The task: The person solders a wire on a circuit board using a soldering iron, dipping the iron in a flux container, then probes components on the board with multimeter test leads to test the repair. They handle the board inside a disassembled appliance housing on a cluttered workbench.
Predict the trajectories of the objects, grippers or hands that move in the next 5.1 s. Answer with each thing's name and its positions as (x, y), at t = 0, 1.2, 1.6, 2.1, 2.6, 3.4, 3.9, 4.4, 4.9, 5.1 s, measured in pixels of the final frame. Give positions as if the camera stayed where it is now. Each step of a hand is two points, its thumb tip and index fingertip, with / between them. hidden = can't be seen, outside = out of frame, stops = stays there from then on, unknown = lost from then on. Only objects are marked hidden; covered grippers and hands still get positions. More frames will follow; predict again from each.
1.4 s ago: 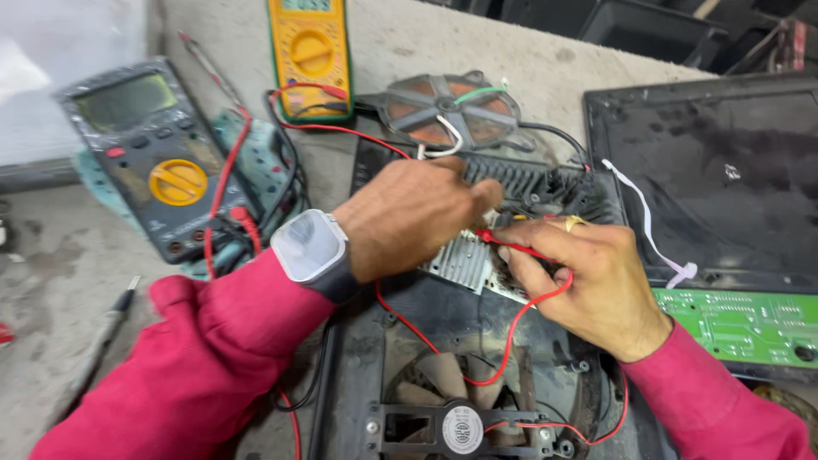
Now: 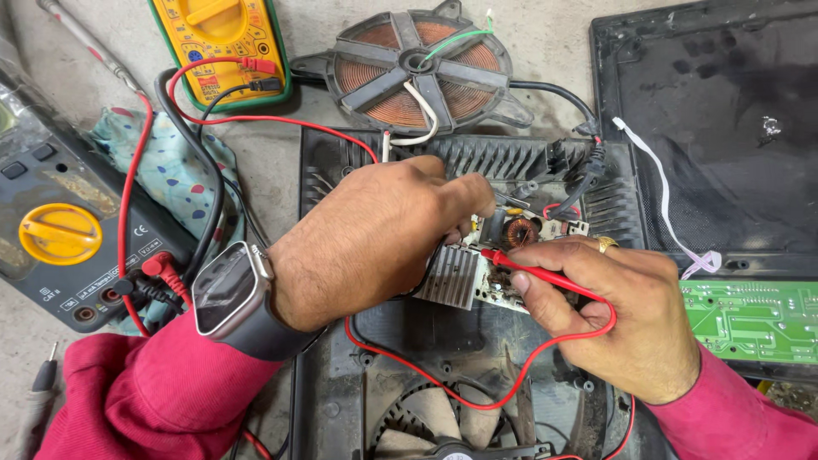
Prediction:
red multimeter test probe: (534, 272) (541, 260) (535, 248) (534, 249) (531, 248) (532, 247) (555, 209) (543, 214) (534, 257) (535, 252)
left hand: (427, 237)/(473, 206) (444, 226)/(491, 188) (438, 219)/(488, 185) (435, 223)/(481, 196) (436, 222)/(486, 189) (443, 221)/(487, 187) (472, 204)/(484, 188) (467, 205)/(482, 185) (440, 221)/(486, 198) (439, 221)/(485, 196)
right hand: (523, 279)/(520, 255) (530, 270)/(527, 240) (527, 256)/(525, 229) (527, 257)/(522, 228) (527, 260)/(523, 227) (521, 252)/(520, 220) (539, 208)/(534, 192) (539, 222)/(536, 198) (519, 265)/(518, 236) (523, 264)/(524, 234)

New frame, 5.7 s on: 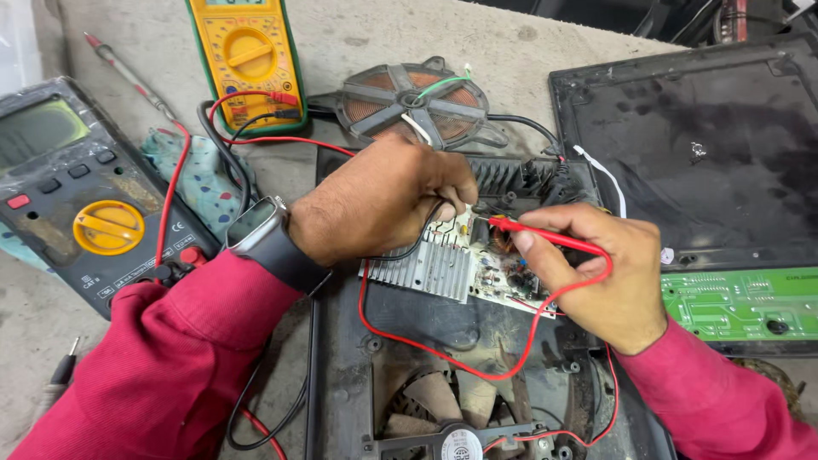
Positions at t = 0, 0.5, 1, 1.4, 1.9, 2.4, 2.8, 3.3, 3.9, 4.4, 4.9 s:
red multimeter test probe: (539, 234) (522, 223) (517, 228) (517, 227) (515, 227) (515, 226) (516, 219) stops
left hand: (439, 207)/(467, 200) (442, 185)/(469, 184) (451, 197)/(468, 182) (451, 196)/(472, 183) (457, 201)/(474, 183) stops
right hand: (524, 239)/(527, 220) (506, 230)/(504, 208) (502, 236)/(499, 217) (501, 234)/(498, 214) (501, 236)/(497, 215) (503, 237)/(496, 214) (499, 230)/(492, 206) stops

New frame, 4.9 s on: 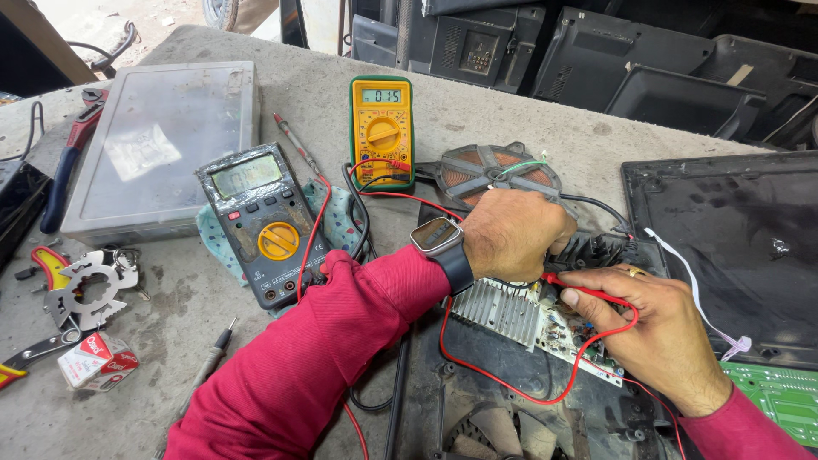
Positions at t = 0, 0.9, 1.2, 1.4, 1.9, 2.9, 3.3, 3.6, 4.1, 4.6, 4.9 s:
red multimeter test probe: (587, 290) (588, 291) (588, 290) (588, 291) (588, 290) (589, 290) (589, 291) (589, 291) (589, 291) (587, 290) (629, 291)
left hand: (532, 267)/(549, 251) (534, 266)/(549, 250) (534, 267)/(549, 251) (534, 267)/(550, 251) (535, 265)/(549, 251) (535, 265)/(549, 252) (534, 264)/(548, 253) (535, 264)/(549, 253) (534, 263)/(549, 253) (537, 259)/(551, 249) (536, 249)/(556, 249)
right hand: (571, 300)/(564, 277) (571, 300)/(563, 276) (571, 299)/(565, 277) (572, 300)/(564, 277) (570, 299)/(564, 277) (572, 300)/(564, 277) (572, 301)/(565, 277) (573, 301)/(565, 278) (572, 300)/(565, 276) (572, 298)/(565, 273) (608, 290)/(609, 277)

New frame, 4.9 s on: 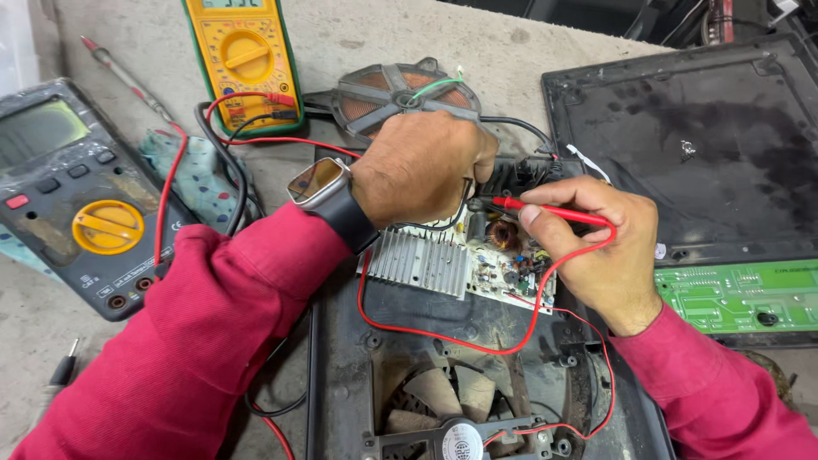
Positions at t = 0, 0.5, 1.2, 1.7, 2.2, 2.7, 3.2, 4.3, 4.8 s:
red multimeter test probe: (550, 211) (551, 213) (565, 211) (544, 228) (524, 216) (522, 209) (519, 211) (503, 212) (629, 235)
black multimeter test probe: (468, 187) (468, 198) (477, 198) hidden hidden hidden hidden hidden (460, 204)
left hand: (454, 179)/(475, 175) (455, 195)/(476, 199) (442, 206)/(462, 205) (449, 210)/(461, 203) (463, 207)/(469, 197) (469, 204)/(479, 190) (476, 204)/(482, 187) (468, 204)/(472, 191) (442, 205)/(450, 206)
right hand: (529, 212)/(529, 199) (534, 215)/(533, 199) (551, 209)/(548, 196) (533, 230)/(528, 218) (509, 223)/(508, 212) (502, 217)/(503, 210) (502, 222)/(497, 208) (496, 224)/(487, 210) (621, 235)/(618, 219)

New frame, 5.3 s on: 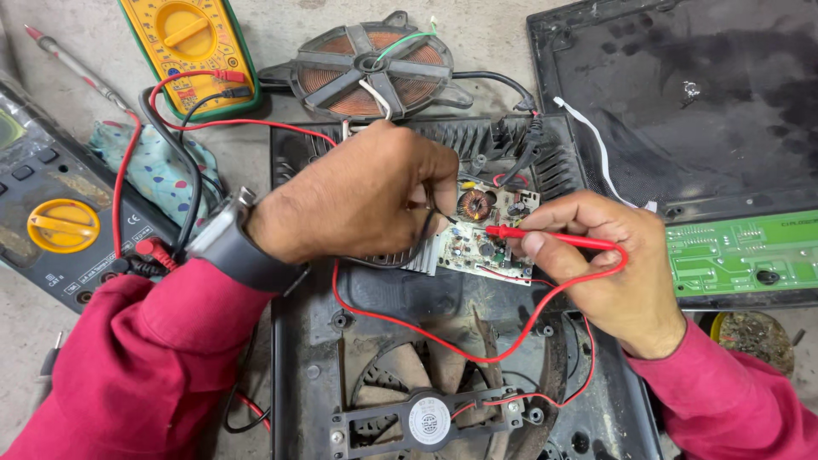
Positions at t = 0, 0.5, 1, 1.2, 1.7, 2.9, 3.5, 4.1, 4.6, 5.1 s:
red multimeter test probe: (550, 238) (545, 232) (542, 235) (541, 236) (530, 238) (529, 242) (525, 240) (526, 244) (632, 198) (582, 216)
left hand: (425, 217)/(435, 214) (420, 213)/(446, 210) (433, 222)/(442, 216) (434, 224)/(444, 218) (431, 229)/(448, 214) stops
right hand: (536, 238)/(533, 227) (528, 233)/(523, 220) (524, 237)/(523, 225) (522, 237)/(522, 226) (514, 243)/(514, 230) (513, 246)/(512, 230) (510, 246)/(509, 229) (505, 249)/(501, 238) (618, 189)/(615, 175) (566, 212)/(563, 198)

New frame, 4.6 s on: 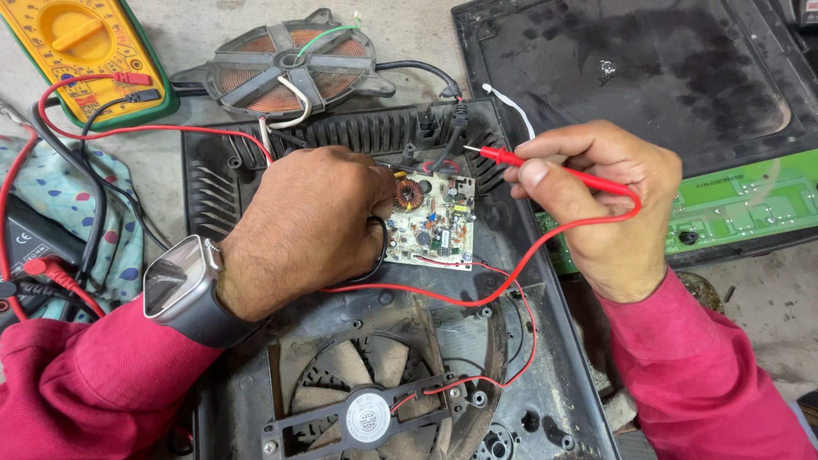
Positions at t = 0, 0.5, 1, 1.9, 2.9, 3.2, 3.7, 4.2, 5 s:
red multimeter test probe: (550, 170) (509, 193) (463, 224) (463, 208) (463, 221) (467, 219) (470, 220) (469, 221) (472, 228)
left hand: (367, 221)/(378, 208) (366, 227)/(380, 206) (367, 225)/(380, 204) (381, 212)/(387, 189) (369, 209)/(373, 206) (370, 214)/(381, 200) (371, 220)/(380, 205) (369, 215)/(373, 209) (374, 213)/(379, 205)
right hand: (535, 162)/(531, 149) (493, 191)/(489, 177) (445, 235)/(441, 215) (456, 224)/(448, 200) (451, 236)/(443, 214) (455, 233)/(446, 210) (458, 231)/(450, 210) (458, 230)/(451, 211) (464, 240)/(455, 220)

